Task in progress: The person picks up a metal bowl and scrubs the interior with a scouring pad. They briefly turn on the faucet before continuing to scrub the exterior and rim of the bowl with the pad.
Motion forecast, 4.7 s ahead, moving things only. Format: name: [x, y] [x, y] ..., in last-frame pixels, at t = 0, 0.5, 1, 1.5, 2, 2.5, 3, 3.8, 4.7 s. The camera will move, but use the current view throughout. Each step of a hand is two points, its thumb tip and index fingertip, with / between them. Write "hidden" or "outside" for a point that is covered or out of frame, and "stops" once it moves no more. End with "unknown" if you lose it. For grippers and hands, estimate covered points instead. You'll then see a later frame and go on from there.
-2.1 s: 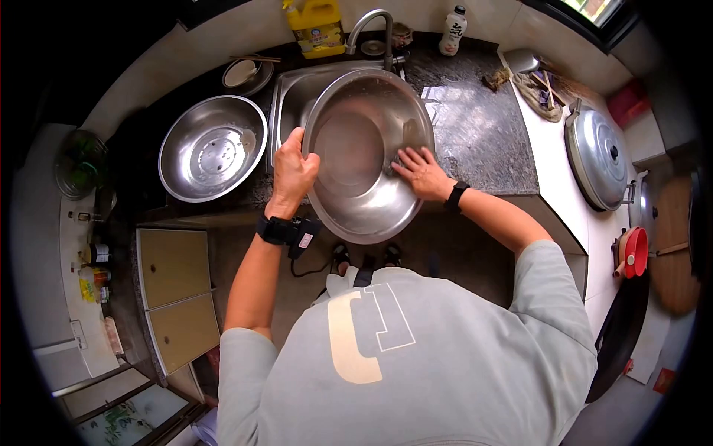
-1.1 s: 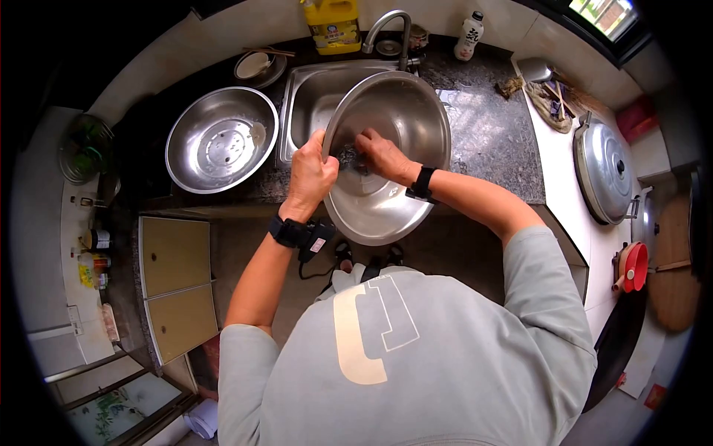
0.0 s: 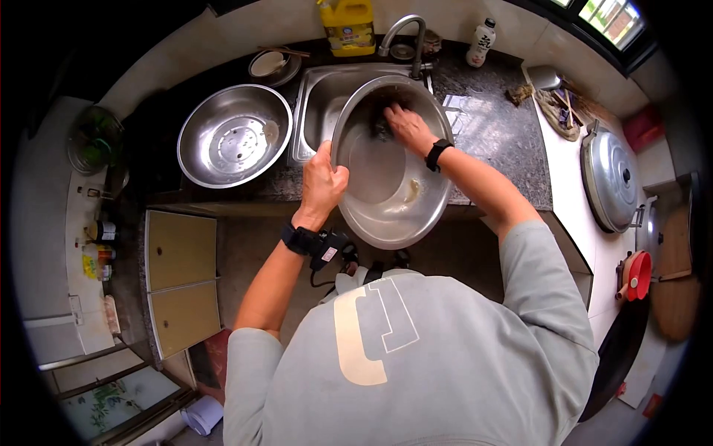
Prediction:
steel wool scouring pad: [384, 120] [381, 107] [348, 159] [358, 206] [378, 172] [397, 138] [406, 181] [388, 193] [419, 183]
left hand: [337, 166]/[335, 157] [334, 167]/[335, 157] [335, 163]/[334, 154] [329, 169]/[327, 155] [327, 169]/[328, 154] [337, 170]/[337, 159] [329, 164]/[324, 161] [340, 156]/[332, 157] [346, 190]/[347, 186]
right hand: [395, 123]/[391, 118] [394, 110]/[391, 100] [353, 165]/[348, 156] [364, 220]/[367, 204] [383, 179]/[388, 166] [398, 149]/[406, 135] [418, 180]/[411, 170] [404, 215]/[384, 192] [435, 189]/[421, 179]

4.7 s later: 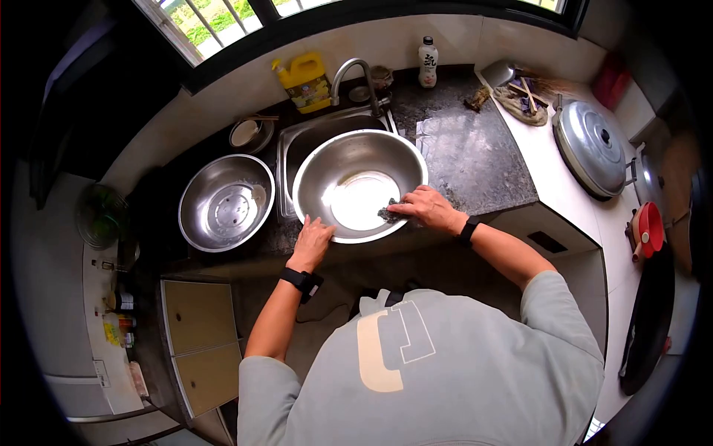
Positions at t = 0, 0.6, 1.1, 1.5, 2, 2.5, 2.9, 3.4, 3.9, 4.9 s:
large stainless steel bowl: [360, 186] [337, 183] [340, 177] [345, 177] [345, 179] [341, 177] [337, 174] [336, 172] [339, 169] [342, 175]
steel wool scouring pad: [390, 212] [367, 211] [376, 202] [382, 194] [378, 197] [372, 200] [353, 207] [353, 206] [355, 199] [372, 203]
left hand: [329, 233]/[329, 229] [337, 238]/[337, 238] [339, 235]/[337, 236] [346, 235]/[347, 234] [345, 234]/[345, 232] [342, 231]/[341, 233] [348, 225]/[345, 227] [347, 225]/[347, 223] [353, 220]/[350, 219] [353, 230]/[352, 228]
right hand: [406, 213]/[390, 207] [381, 214]/[368, 206] [390, 203]/[377, 197] [396, 192]/[383, 187] [394, 197]/[381, 191] [388, 200]/[375, 194] [370, 211]/[358, 203] [371, 210]/[357, 200] [373, 219]/[356, 192] [388, 207]/[382, 203]

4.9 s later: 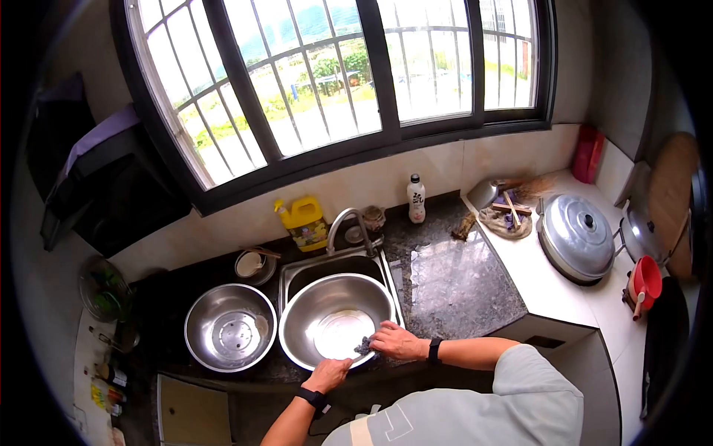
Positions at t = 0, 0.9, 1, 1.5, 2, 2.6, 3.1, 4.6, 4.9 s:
steel wool scouring pad: [364, 346] [358, 352] [364, 347] [363, 351] [363, 353] [373, 347] [369, 350] [359, 361] [370, 348]
left hand: [348, 368]/[347, 366] [355, 363]/[353, 364] [351, 367]/[350, 366] [354, 367]/[350, 368] [354, 368]/[352, 367] [344, 377]/[345, 376] [345, 376]/[344, 378] [349, 378]/[350, 377] [342, 381]/[345, 376]
right hand: [379, 349]/[374, 346] [373, 355]/[367, 352] [379, 351]/[374, 348] [380, 355]/[373, 351] [380, 356]/[373, 353] [386, 346]/[382, 343] [383, 350]/[379, 347] [375, 363]/[370, 359] [384, 346]/[378, 344]

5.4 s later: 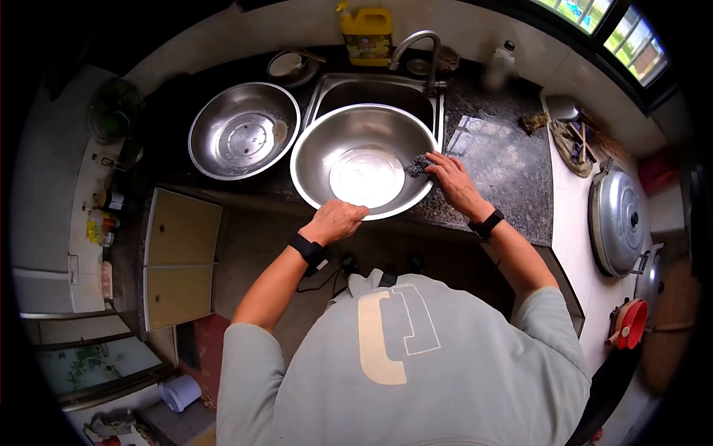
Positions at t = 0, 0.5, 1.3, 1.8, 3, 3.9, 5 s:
large stainless steel bowl: [364, 162] [374, 160] [378, 175] [382, 176] [391, 137] [381, 127] [379, 116]
steel wool scouring pad: [419, 166] [406, 191] [399, 217] [421, 187] [383, 123] [393, 104] [396, 97]
left hand: [357, 218]/[357, 216] [355, 213]/[354, 209] [351, 232]/[358, 230] [355, 232]/[360, 229] [365, 117]/[370, 115] [352, 111]/[351, 119] [353, 103]/[351, 113]
right hand: [441, 176]/[428, 168] [431, 196]/[418, 190] [416, 216]/[408, 216] [436, 187]/[425, 179] [384, 140]/[379, 114] [371, 132]/[388, 100] [386, 117]/[397, 92]

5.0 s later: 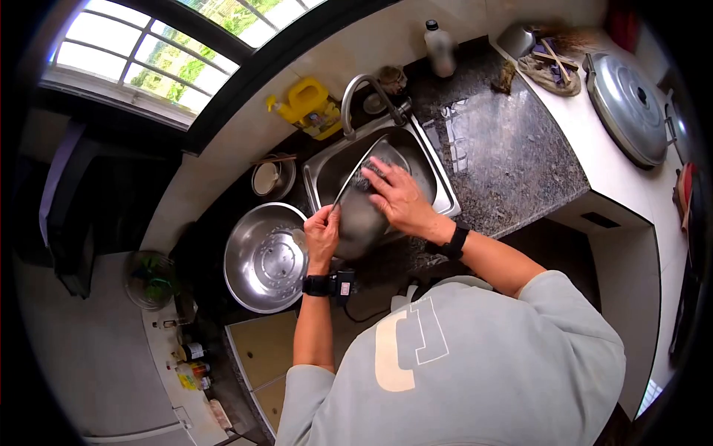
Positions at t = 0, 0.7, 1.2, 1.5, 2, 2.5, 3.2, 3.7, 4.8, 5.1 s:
large stainless steel bowl: [368, 198] [361, 205] [362, 201] [366, 202] [364, 204] [367, 211] [361, 218] [357, 219] [360, 215] [359, 212]
steel wool scouring pad: [369, 175] [374, 159] [377, 148] [361, 177] [362, 180] [387, 152] [372, 160] [359, 168] [369, 160] [356, 202]
left hand: [337, 205]/[342, 212] [331, 210]/[335, 215] [333, 213]/[339, 223] [335, 215]/[340, 222] [333, 218]/[338, 231] [320, 239]/[324, 252] [333, 224]/[332, 236] [325, 232]/[323, 250] stops
right hand: [372, 200]/[367, 170] [377, 182]/[377, 154] [378, 167]/[376, 142] [364, 196]/[358, 168] [365, 203]/[354, 176] [387, 162]/[375, 145] [377, 170]/[373, 136] [366, 179]/[359, 147] [373, 167]/[361, 146] [359, 214]/[338, 200]

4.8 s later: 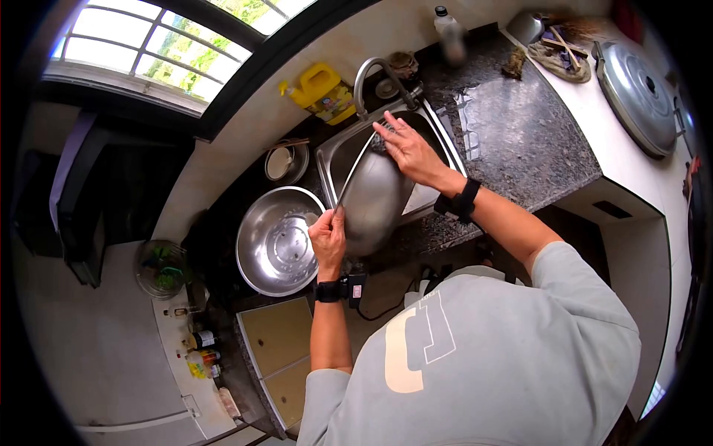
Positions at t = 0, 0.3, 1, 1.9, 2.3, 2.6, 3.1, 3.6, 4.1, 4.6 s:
large stainless steel bowl: [373, 192] [372, 190] [375, 184] [368, 191] [367, 186] [363, 185] stops
steel wool scouring pad: [382, 138] [369, 178] [354, 197] [366, 161] [398, 134] [370, 198] [377, 200] [408, 141] stops
left hand: [341, 206]/[337, 227] [339, 204]/[336, 224] [339, 204]/[339, 224] [318, 214]/[329, 226] [319, 207]/[325, 228] [316, 204]/[326, 222] [314, 203]/[326, 217] [317, 203]/[325, 225] [317, 206]/[329, 215] [319, 202]/[329, 217]
right hand: [386, 145]/[374, 124] [372, 190]/[352, 175] [362, 204]/[356, 189] [374, 165]/[372, 148] [400, 139]/[401, 127] [381, 203]/[376, 189] [388, 203]/[387, 188] [410, 145]/[414, 133] stops

